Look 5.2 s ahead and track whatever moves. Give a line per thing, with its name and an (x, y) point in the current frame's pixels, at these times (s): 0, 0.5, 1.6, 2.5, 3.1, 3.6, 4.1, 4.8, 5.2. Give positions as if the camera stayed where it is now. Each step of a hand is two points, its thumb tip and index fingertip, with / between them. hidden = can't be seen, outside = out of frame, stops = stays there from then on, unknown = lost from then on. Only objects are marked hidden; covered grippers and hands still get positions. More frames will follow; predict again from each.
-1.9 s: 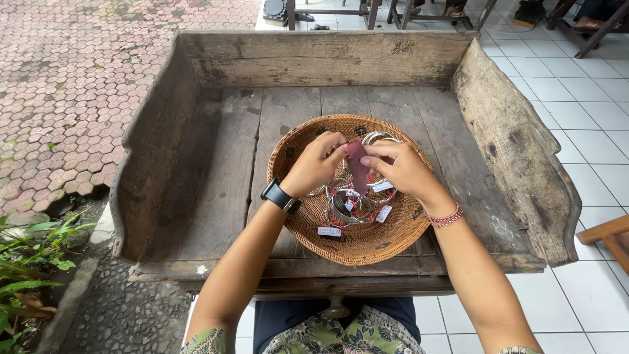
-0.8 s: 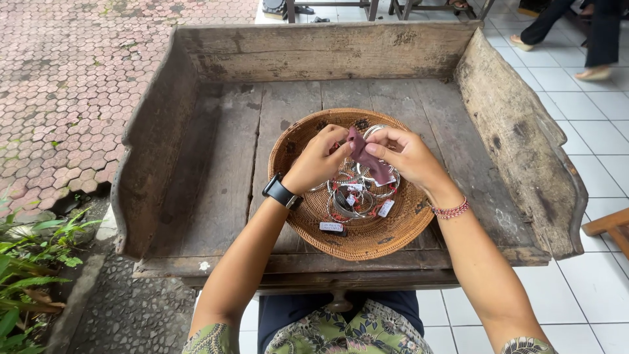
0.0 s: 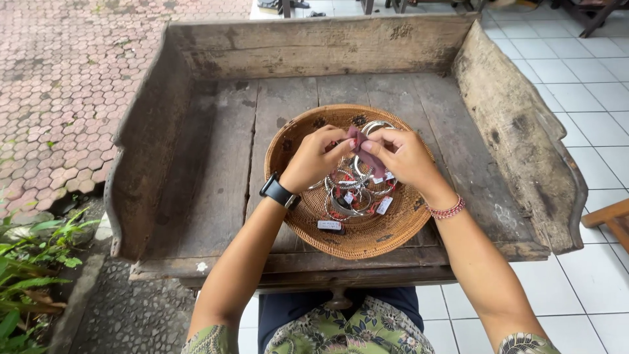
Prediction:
maroon polishing cloth: (366, 151) (374, 143) (370, 149) (362, 137) (365, 135) (374, 157) (372, 158) (375, 154) (375, 152)
twisted silver cuff bracelet: hidden (353, 147) (360, 147) (351, 148) (352, 142) (359, 153) (357, 156) (358, 146) (356, 135)
left hand: (349, 142)/(350, 147) (352, 140)/(360, 139) (361, 149)/(365, 154) (354, 144)/(358, 151) (350, 139)/(356, 145) (359, 157)/(363, 162) (355, 157)/(361, 163) (354, 153)/(357, 160) (346, 139)/(351, 150)
right hand: (362, 145)/(360, 149) (376, 130)/(372, 136) (364, 138)/(363, 143) (367, 141)/(365, 131) (372, 141)/(370, 134) (365, 152)/(363, 150) (363, 152)/(361, 153) (369, 151)/(367, 153) (372, 153)/(370, 154)

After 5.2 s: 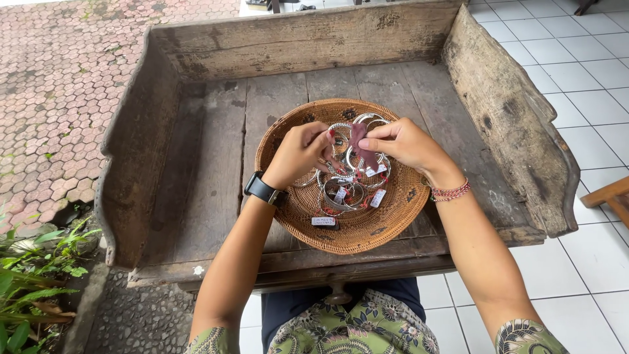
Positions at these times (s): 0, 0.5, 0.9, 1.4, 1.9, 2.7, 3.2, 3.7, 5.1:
maroon polishing cloth: (363, 145) (360, 135) (366, 145) (365, 147) (365, 144) (365, 154) (363, 153) (360, 145) (370, 124)
left hand: (333, 134)/(338, 145) (331, 132)/(340, 138) (334, 133)/(340, 143) (334, 136)/(340, 145) (330, 128)/(337, 139) (333, 134)/(341, 140) (334, 139)/(344, 140) (331, 134)/(340, 137) (330, 126)/(341, 125)
right hand: (360, 146)/(358, 148) (360, 139)/(356, 136) (359, 132)/(362, 138) (355, 135)/(361, 145) (355, 135)/(359, 146) (353, 130)/(348, 149) (352, 142)/(348, 146) (350, 145)/(348, 141) (367, 116)/(366, 108)

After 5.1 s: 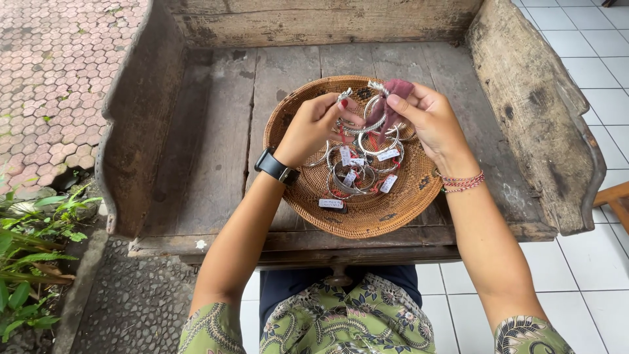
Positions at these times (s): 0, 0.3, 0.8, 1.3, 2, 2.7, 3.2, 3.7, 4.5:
maroon polishing cloth: (390, 104) (381, 111) (384, 128) (391, 117) (388, 121) (383, 135) (382, 130) (386, 119) (383, 120)
twisted silver cuff bracelet: (363, 114) (364, 118) (371, 133) (373, 133) (384, 141) (377, 152) (376, 156) (373, 141) (356, 124)
left hand: (348, 103)/(360, 103) (343, 104)/(354, 103) (351, 114)/(358, 111) (352, 117)/(361, 112) (360, 128)/(372, 127) (359, 133)/(371, 130) (359, 138)/(371, 139) (358, 125)/(365, 126) (351, 112)/(352, 114)
right hand: (388, 95)/(387, 87) (419, 77)/(383, 91) (374, 110)/(379, 111) (398, 85)/(386, 97) (378, 98)/(368, 106) (369, 133)/(358, 123) (372, 131)/(375, 132) (375, 117)/(382, 116) (382, 96)/(378, 110)

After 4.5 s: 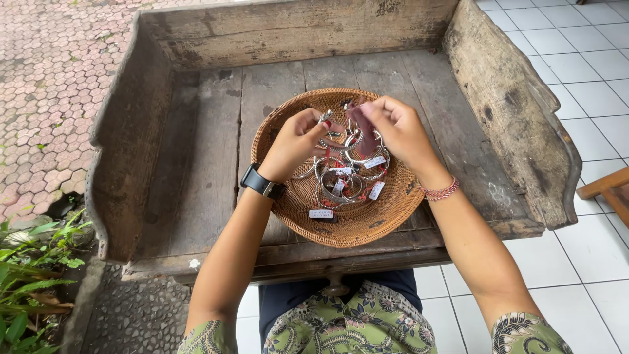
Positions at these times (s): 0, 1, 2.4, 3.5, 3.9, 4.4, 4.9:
maroon polishing cloth: (364, 129) (362, 142) (363, 140) (361, 133) (360, 134) (373, 138) (361, 135)
left hand: (332, 123)/(334, 125) (346, 132)/(344, 138) (331, 121)/(337, 127) (322, 109)/(331, 116) (325, 112)/(332, 118) (332, 118)/(338, 125) (327, 117)/(334, 124)
right hand: (360, 106)/(358, 119) (355, 129)/(356, 124) (359, 119)/(356, 119) (358, 117)/(354, 118) (355, 116)/(354, 118) (363, 108)/(364, 121) (358, 121)/(353, 119)

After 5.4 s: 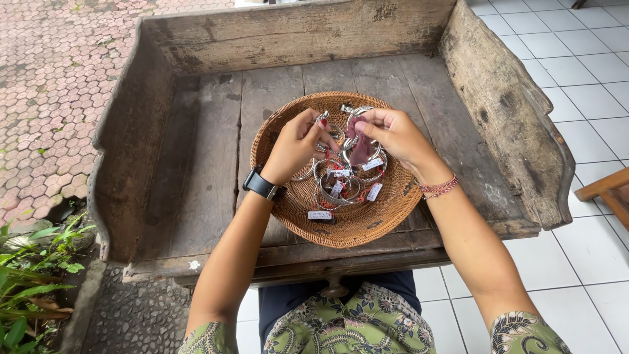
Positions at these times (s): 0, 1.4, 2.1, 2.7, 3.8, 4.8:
maroon polishing cloth: (359, 139) (367, 145) (356, 123) (361, 115) (359, 126) (354, 145)
left hand: (325, 122)/(332, 129) (326, 120)/(336, 126) (327, 120)/(336, 125) (324, 119)/(334, 124) (332, 126)/(340, 131) (332, 132)/(340, 138)
right hand: (353, 127)/(350, 127) (372, 120)/(361, 119) (369, 114)/(356, 100) (379, 108)/(373, 98) (357, 115)/(357, 120) (352, 138)/(354, 135)

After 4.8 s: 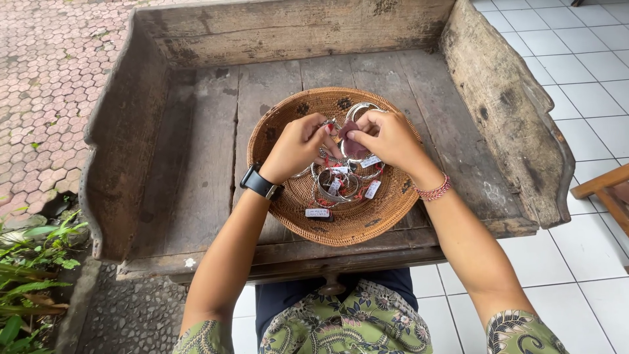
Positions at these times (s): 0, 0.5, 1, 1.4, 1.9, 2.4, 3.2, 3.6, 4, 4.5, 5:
maroon polishing cloth: (353, 142) (355, 143) (359, 128) (358, 132) (362, 125) (384, 112) (360, 120) (351, 132) (356, 130) (370, 111) (345, 144)
twisted silver cuff bracelet: (337, 136) (338, 135) (342, 138) (348, 137) (342, 129) (351, 135) (354, 146) (350, 148) (349, 149) stops
left hand: (331, 129)/(338, 135) (333, 129)/(340, 134) (333, 127)/(340, 127) (332, 130)/(339, 122) (331, 123)/(335, 111) (339, 131)/(342, 122) (345, 144)/(349, 135) (342, 138)/(346, 134) (341, 138)/(347, 135) (337, 140)/(342, 136) (338, 141)/(342, 139)
right hand: (351, 135)/(353, 132) (350, 133)/(353, 135) (354, 119)/(363, 127) (346, 123)/(352, 117) (364, 104)/(358, 119) (396, 83)/(377, 94) (365, 108)/(355, 102) (358, 117)/(352, 110) (359, 116)/(349, 110) (382, 92)/(381, 88) (343, 135)/(340, 124)

